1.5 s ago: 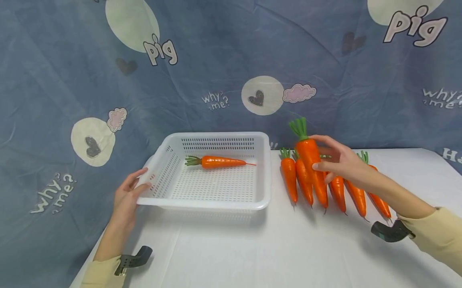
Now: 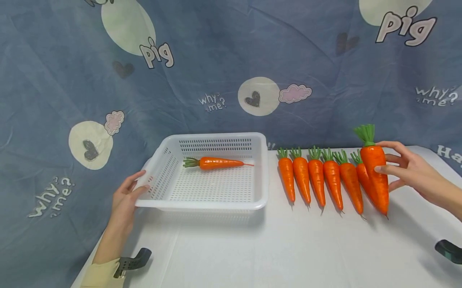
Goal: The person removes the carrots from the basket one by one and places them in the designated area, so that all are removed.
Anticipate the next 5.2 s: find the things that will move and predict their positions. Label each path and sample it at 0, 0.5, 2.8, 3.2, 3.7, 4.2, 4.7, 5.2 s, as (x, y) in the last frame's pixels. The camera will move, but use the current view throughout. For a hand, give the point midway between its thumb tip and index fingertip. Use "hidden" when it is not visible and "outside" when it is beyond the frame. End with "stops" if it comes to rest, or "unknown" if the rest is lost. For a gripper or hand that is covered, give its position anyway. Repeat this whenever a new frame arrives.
large orange toy carrot with bright green top: (376, 170) (393, 173) (388, 183) (378, 180) stops
right hand: (364, 156) (380, 161) (381, 174) (380, 168) (359, 169) (333, 170) (312, 162) (287, 160)

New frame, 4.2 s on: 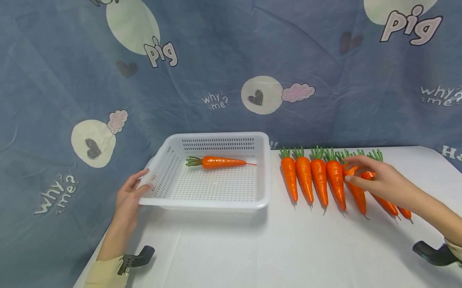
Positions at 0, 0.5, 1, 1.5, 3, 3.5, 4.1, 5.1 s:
right hand: (336, 170) (315, 162) (290, 159) (260, 160) (203, 136) (191, 142) (193, 155) (198, 169)

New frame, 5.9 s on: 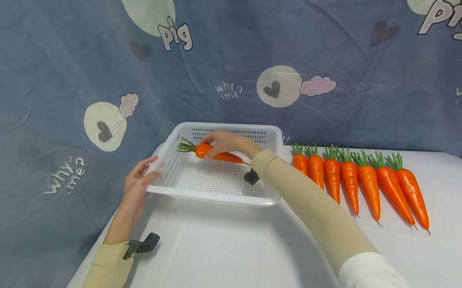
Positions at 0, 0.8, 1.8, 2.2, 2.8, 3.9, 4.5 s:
orange toy carrot with dark green top and long root: (214, 154) (210, 146) (218, 135) (226, 130) (239, 129) (278, 140) (302, 155)
right hand: (196, 152) (194, 141) (202, 125) (213, 117) (228, 112) (266, 121) (289, 132)

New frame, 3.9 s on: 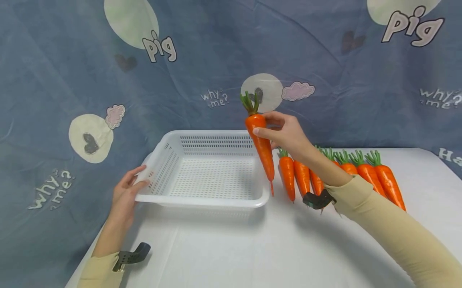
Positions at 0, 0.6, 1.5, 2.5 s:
orange toy carrot with dark green top and long root: (261, 142) (284, 156) (324, 165) (365, 174)
right hand: (249, 126) (272, 135) (311, 147) (349, 155)

